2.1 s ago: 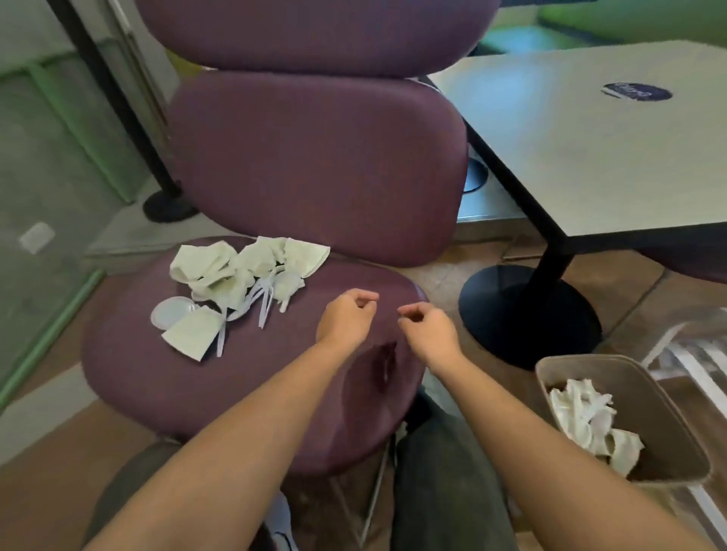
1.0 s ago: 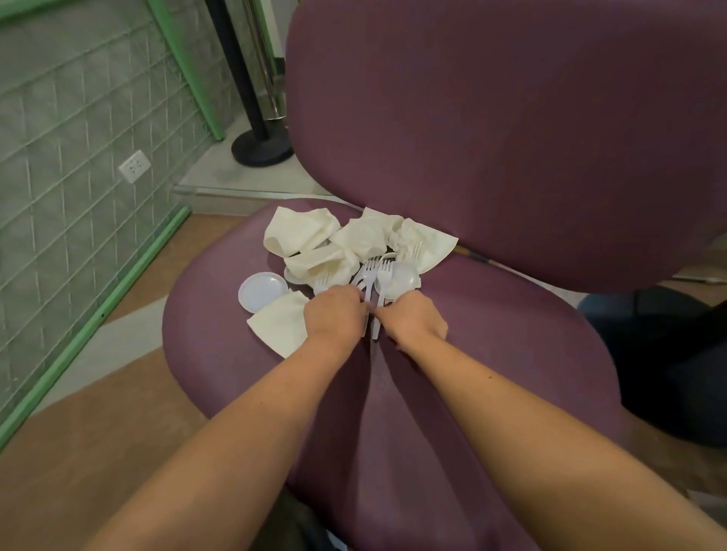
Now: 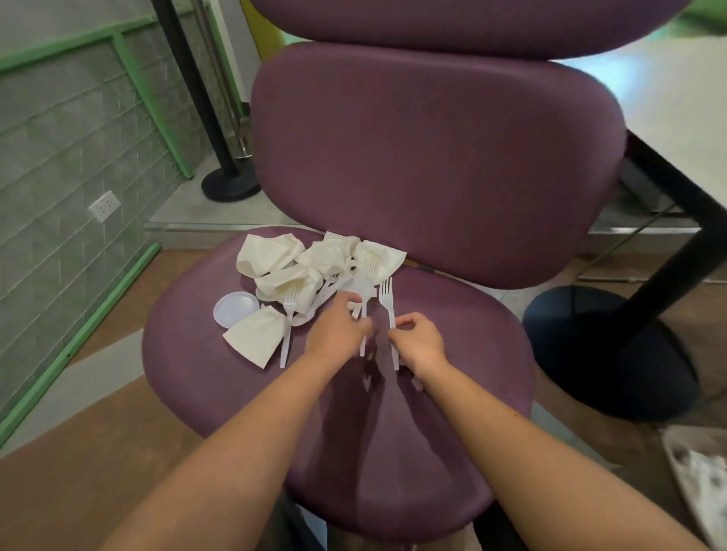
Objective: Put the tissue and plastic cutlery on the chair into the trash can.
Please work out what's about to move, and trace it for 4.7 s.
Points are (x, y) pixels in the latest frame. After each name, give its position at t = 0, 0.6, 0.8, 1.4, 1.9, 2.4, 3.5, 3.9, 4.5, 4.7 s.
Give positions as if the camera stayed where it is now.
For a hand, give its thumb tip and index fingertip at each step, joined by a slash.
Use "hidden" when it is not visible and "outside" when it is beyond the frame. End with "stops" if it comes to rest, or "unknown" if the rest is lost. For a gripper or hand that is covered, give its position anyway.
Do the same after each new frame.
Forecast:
white plastic fork: (365, 309) (666, 396) outside hidden hidden hidden hidden hidden hidden hidden
white plastic fork: (391, 320) (718, 429) outside hidden hidden hidden hidden hidden hidden hidden
cream plastic fork: (357, 309) (357, 309) (357, 309) (357, 309) (357, 309) (357, 309) (369, 308) (409, 313) (698, 445) outside
small round plastic lid: (359, 289) (359, 289) (359, 289) (359, 289) (359, 289) (359, 289) (401, 289) (475, 326) outside outside
left hand: (367, 318)/(361, 299) (673, 416)/(678, 394) outside outside/(719, 443) (523, 330)/(520, 326) (347, 310)/(352, 305) (351, 329)/(346, 344) (384, 339)/(398, 351) (668, 467)/(661, 457) (719, 496)/(709, 488)
right hand: (389, 330)/(390, 325) (690, 438)/(708, 435) outside outside (556, 369)/(549, 361) (406, 326)/(403, 321) (412, 296)/(415, 284) (490, 336)/(493, 327) outside outside

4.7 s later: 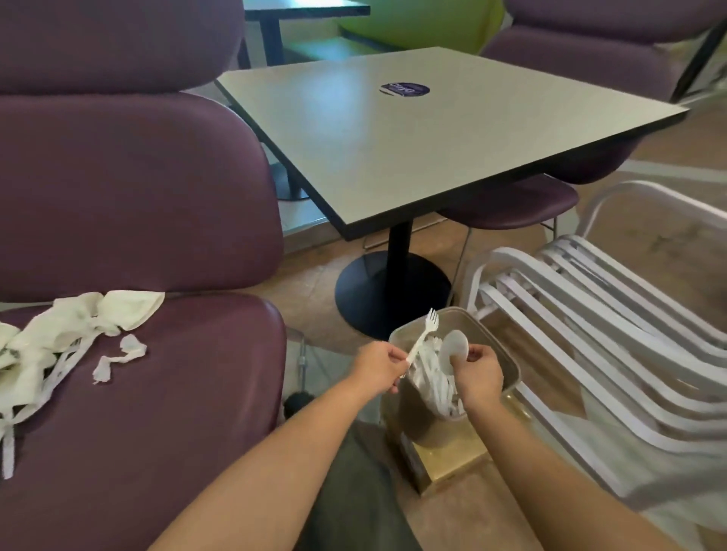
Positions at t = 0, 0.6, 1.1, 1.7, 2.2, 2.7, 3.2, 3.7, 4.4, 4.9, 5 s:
twisted tissue scrap: (119, 357) (119, 357) (119, 357) (119, 357) (120, 362) (100, 338) (101, 339) (96, 341) (91, 337) (85, 336) (81, 338)
left hand: (404, 363)/(404, 361) (395, 336)/(393, 330) (223, 328)/(230, 322) (68, 374)/(80, 367) (88, 353)/(93, 348) (75, 335)/(79, 325) (80, 337)/(88, 326) (69, 336)/(85, 323) (64, 318)/(89, 331) (50, 333)/(76, 324) (50, 332)/(78, 328)
right hand: (458, 353)/(465, 350) (426, 348)/(428, 337) (265, 334)/(263, 327) (123, 369)/(138, 354) (110, 361)/(116, 353) (114, 322)/(108, 304) (96, 325)/(88, 323) (118, 324)/(95, 323) (96, 328)/(81, 331) (100, 313)/(88, 310) (92, 319)/(87, 306)

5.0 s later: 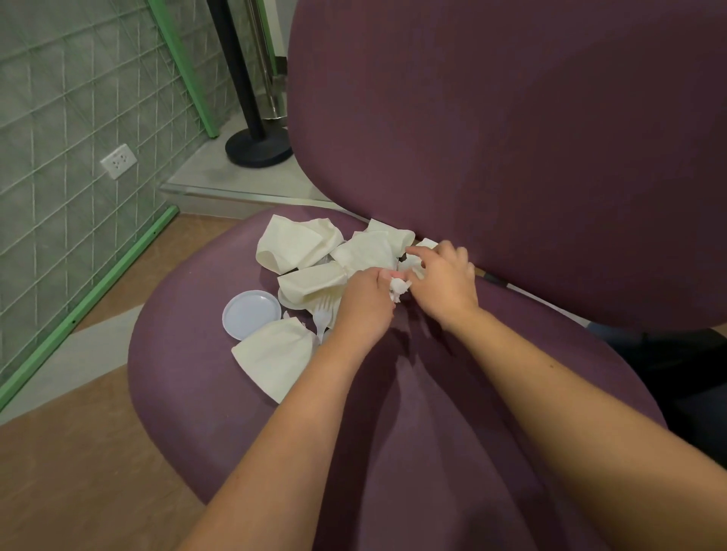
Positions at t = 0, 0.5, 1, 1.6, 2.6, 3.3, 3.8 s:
twisted tissue scrap: (399, 287) (400, 290) (419, 296) (406, 302) (365, 329) (500, 392) outside
left hand: (381, 268)/(406, 278) (384, 269)/(393, 261) (406, 269)/(420, 285) (402, 288)/(426, 277) (374, 295)/(382, 310) (496, 386)/(506, 356) outside
right hand: (410, 267)/(406, 248) (415, 269)/(412, 278) (443, 276)/(438, 276) (412, 317)/(418, 299) (400, 275)/(399, 284) (560, 393)/(549, 405) outside

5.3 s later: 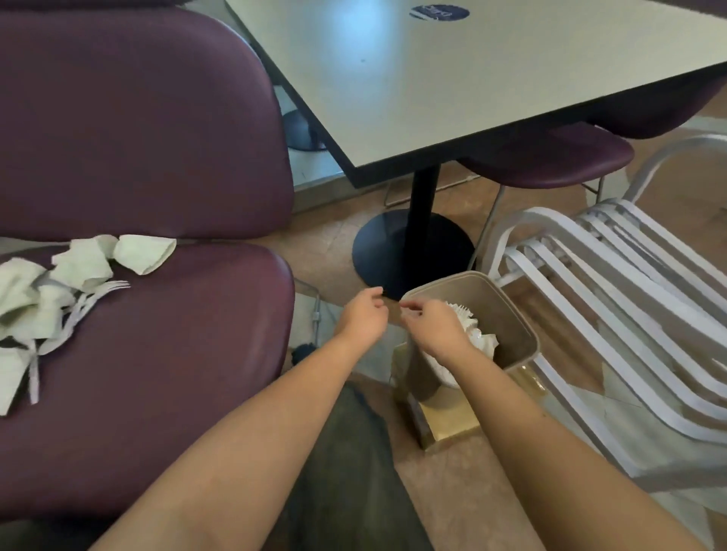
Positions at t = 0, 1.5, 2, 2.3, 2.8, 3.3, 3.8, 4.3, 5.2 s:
flat folded napkin: (10, 377) (14, 383) (12, 378) (148, 327) (392, 290) (456, 344) hidden hidden hidden
white plastic fork: (33, 369) (33, 369) (72, 366) (179, 331) (415, 301) hidden hidden hidden hidden
crumpled napkin: (23, 319) (23, 319) (23, 319) (23, 319) (23, 319) (23, 319) (23, 319) (23, 319) (15, 299)
left hand: (382, 307)/(380, 289) (5, 391)/outside outside (100, 336)/(90, 315) (371, 295)/(369, 267) (457, 317)/(436, 292) (319, 276)/(321, 266) (117, 296)/(125, 284) outside
right hand: (406, 313)/(400, 301) (37, 366)/(40, 364) (68, 380)/(61, 373) (179, 350)/(171, 341) (410, 316)/(414, 308) (476, 334)/(485, 325) (341, 291)/(343, 277) (181, 288)/(174, 283) (74, 271)/(107, 248)

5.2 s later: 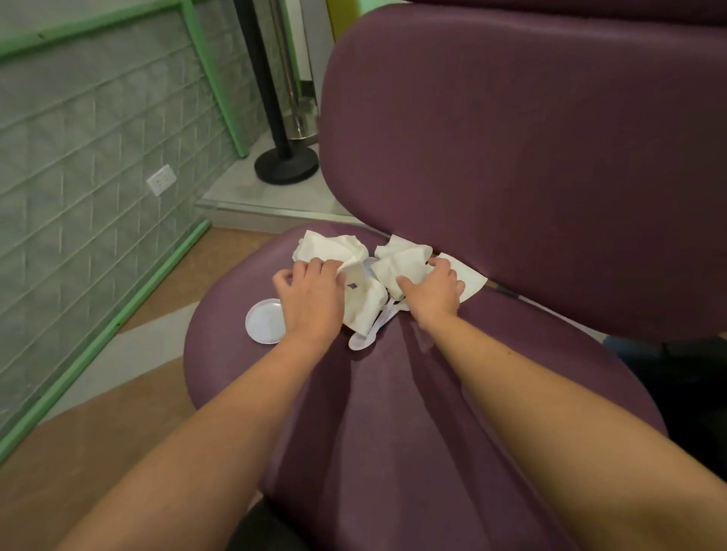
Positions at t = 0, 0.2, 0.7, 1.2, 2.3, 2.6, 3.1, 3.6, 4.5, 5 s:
crumpled napkin: (350, 281) (347, 261) (429, 289) outside hidden hidden hidden hidden hidden hidden
crumpled napkin: (400, 268) (403, 268) (507, 323) outside hidden hidden hidden hidden hidden hidden
small tissue wad: (298, 348) (298, 348) (298, 348) (298, 348) (298, 348) (298, 348) (298, 348) (308, 348) (332, 332) (493, 388)
creased napkin: (366, 307) (366, 307) (366, 307) (366, 307) (366, 307) (366, 307) (366, 307) (366, 307) (383, 315) (577, 417)
left hand: (336, 275)/(332, 273) (335, 263)/(328, 269) (406, 287)/(402, 294) outside outside (681, 448)/(667, 425) (367, 377)/(377, 361) (307, 366)/(308, 332) (336, 323)/(341, 313) (491, 396)/(492, 367)
right hand: (401, 277)/(431, 264) (404, 292)/(432, 265) (523, 340)/(517, 361) outside outside outside/(726, 468) (438, 399)/(427, 378) (388, 367)/(382, 353) (383, 321)/(417, 307) (569, 423)/(624, 424)

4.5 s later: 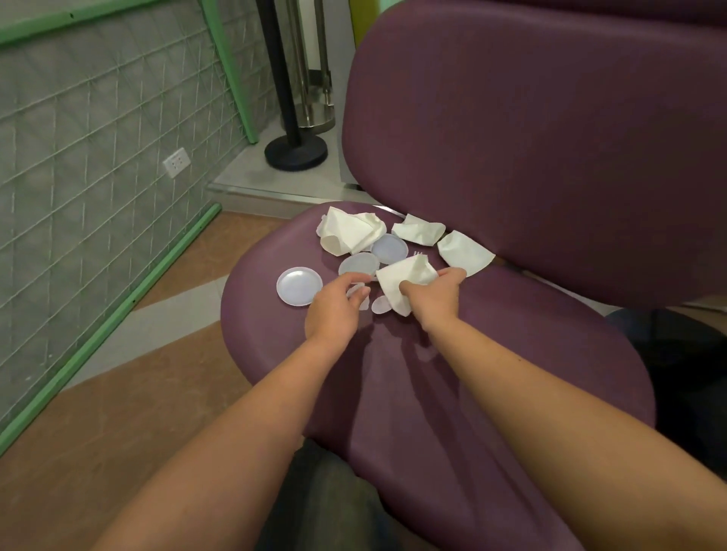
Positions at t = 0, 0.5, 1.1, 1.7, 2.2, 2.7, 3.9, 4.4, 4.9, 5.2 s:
small tissue wad: (359, 295) (506, 341) outside outside hidden hidden hidden hidden hidden hidden
creased napkin: (406, 281) (567, 353) outside outside stops
white plastic fork: (407, 278) (407, 278) (407, 278) (407, 278) (407, 278) (407, 278) (407, 278) (406, 272) (471, 289) (598, 340)
cream plastic fork: (416, 279) (416, 279) (416, 279) (416, 279) (416, 279) (416, 279) (416, 279) (423, 295) (521, 326) (675, 395)
left hand: (364, 286)/(368, 278) (504, 346)/(504, 323) outside outside outside outside (411, 289)/(392, 284) (403, 281)/(394, 288) (466, 302)/(473, 301) (607, 374)/(611, 359)
right hand: (405, 286)/(436, 275) (571, 365)/(618, 367) outside outside outside outside (442, 290)/(434, 264) (449, 295)/(442, 284) (528, 352)/(528, 347) (659, 417)/(673, 420)

